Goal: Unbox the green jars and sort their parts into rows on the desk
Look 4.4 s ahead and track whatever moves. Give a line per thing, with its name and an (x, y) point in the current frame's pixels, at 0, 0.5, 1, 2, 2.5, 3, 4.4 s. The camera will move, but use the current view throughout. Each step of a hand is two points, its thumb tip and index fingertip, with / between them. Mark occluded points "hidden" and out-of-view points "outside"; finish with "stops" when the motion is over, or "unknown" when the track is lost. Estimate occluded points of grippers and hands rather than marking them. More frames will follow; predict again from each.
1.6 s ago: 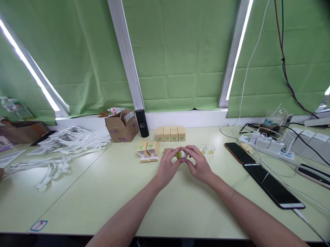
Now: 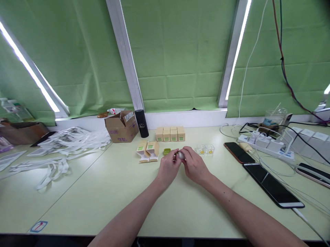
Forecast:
green square lid: (178, 156) (178, 154) (179, 153) (173, 148) stops
white cylindrical insert: (181, 155) (183, 154) (185, 152) (190, 148) (189, 144) (183, 149) (183, 151)
left hand: (177, 156)/(180, 151) (182, 159)/(180, 147) (183, 158)/(180, 149) (174, 151)/(171, 144) (171, 150)/(168, 143) stops
right hand: (184, 158)/(177, 151) (186, 158)/(182, 151) (185, 155)/(183, 151) (191, 150)/(188, 145) (188, 148)/(188, 140) (187, 152)/(181, 149) (188, 152)/(183, 144)

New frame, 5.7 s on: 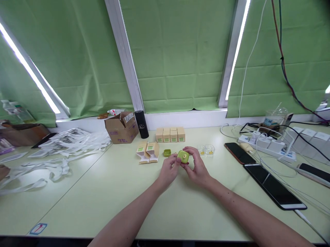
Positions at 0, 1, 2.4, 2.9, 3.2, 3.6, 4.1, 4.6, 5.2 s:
left hand: (181, 158)/(187, 168) (179, 157)/(179, 156) (182, 159)/(181, 151) (182, 160)/(182, 149) (183, 162)/(184, 152) (183, 163)/(187, 153) (183, 162)/(186, 153) (183, 161)/(184, 152) (179, 158)/(179, 150)
right hand: (183, 163)/(184, 153) (186, 162)/(184, 151) (185, 160)/(180, 151) (188, 160)/(185, 149) (189, 160)/(182, 155) (189, 158)/(184, 159) (190, 157)/(185, 160) (190, 158)/(187, 160) (190, 159)/(187, 162)

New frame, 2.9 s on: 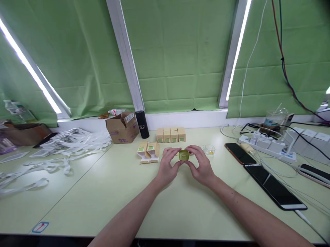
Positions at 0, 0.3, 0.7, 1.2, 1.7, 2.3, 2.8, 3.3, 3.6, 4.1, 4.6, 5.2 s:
green square lid: (184, 155) (184, 157) (185, 159) (185, 159) (185, 157) (181, 154) (173, 146) (163, 144) (160, 143) (160, 140) (161, 148) (162, 151)
left hand: (183, 160)/(182, 149) (183, 162)/(185, 152) (183, 163)/(187, 153) (183, 162)/(186, 152) (183, 161)/(185, 152) (180, 158)/(180, 150) (171, 148)/(170, 149) (161, 144)/(163, 147) (160, 144)/(160, 148) (160, 145)/(161, 146) (160, 151)/(163, 155) (160, 154)/(163, 159)
right hand: (188, 160)/(186, 149) (189, 160)/(183, 155) (190, 158)/(184, 159) (190, 157)/(185, 160) (190, 157)/(187, 160) (190, 158)/(187, 162) (193, 155)/(191, 156) (187, 147)/(187, 149) (183, 151)/(180, 153) (181, 154)/(178, 155) (174, 155)/(171, 149) (173, 155)/(170, 148)

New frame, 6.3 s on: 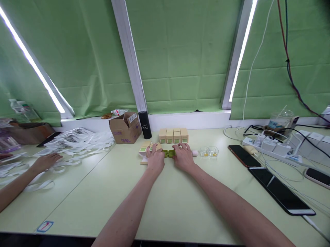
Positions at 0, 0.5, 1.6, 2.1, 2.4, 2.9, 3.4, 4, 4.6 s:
left hand: (160, 157)/(164, 160) (169, 155)/(173, 156) (176, 163)/(176, 167) (176, 164)/(176, 166) (176, 164)/(176, 167) (176, 164)/(176, 167) (176, 164)/(176, 167) (176, 165)/(176, 167) (174, 161)/(176, 163)
right hand: (175, 156)/(172, 148) (191, 158)/(189, 159) (187, 166)/(183, 157) (193, 168)/(192, 169) (204, 166)/(205, 158) (204, 162)/(206, 155) (203, 149)/(201, 146) (190, 141)/(186, 135) (188, 138)/(188, 132)

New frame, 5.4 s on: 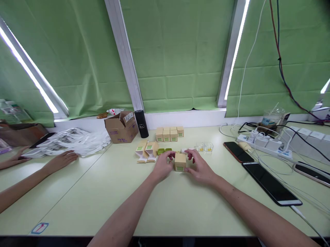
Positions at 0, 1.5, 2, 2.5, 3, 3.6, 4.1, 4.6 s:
small kraft box with green label: (180, 162) (182, 161) (183, 156) stops
left hand: (170, 163)/(176, 155) (168, 163)/(173, 152) (185, 163)/(180, 153) (179, 160)/(181, 155) (179, 161)/(184, 158) (179, 162)/(183, 155) (182, 163)/(183, 155) (180, 162)/(183, 147)
right hand: (186, 168)/(185, 153) (187, 165)/(186, 150) (188, 161)/(189, 147) (191, 161)/(191, 149) (191, 163)/(190, 149) (193, 160)/(192, 148) (200, 152)/(199, 143) (201, 158)/(188, 151)

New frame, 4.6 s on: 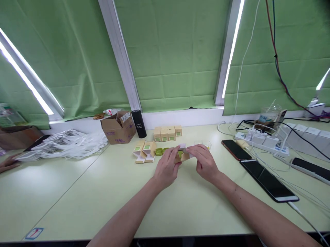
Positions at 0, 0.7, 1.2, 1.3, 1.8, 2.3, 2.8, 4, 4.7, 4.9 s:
small kraft box with green label: (181, 155) (179, 154) (180, 156) (180, 155) (176, 151) (167, 144) (167, 145) (185, 146) (183, 148) (183, 148)
clear jar with green lid: (180, 154) (179, 154) (184, 154) (185, 154) (192, 152) (185, 163) (183, 168) stops
left hand: (178, 162)/(180, 146) (175, 159)/(177, 144) (177, 161)/(186, 150) (176, 160)/(183, 148) (172, 156)/(177, 143) (167, 148)/(160, 139) (166, 148)/(169, 144) (179, 158)/(175, 143) (179, 158)/(176, 145) (180, 159)/(177, 146)
right hand: (199, 157)/(186, 151) (190, 158)/(184, 154) (186, 154)/(188, 159) (189, 152)/(190, 156) (197, 146)/(198, 149) (187, 156)/(188, 159) (184, 164)/(183, 164) (188, 151)/(186, 149) (186, 155)/(185, 149) (186, 155)/(185, 150)

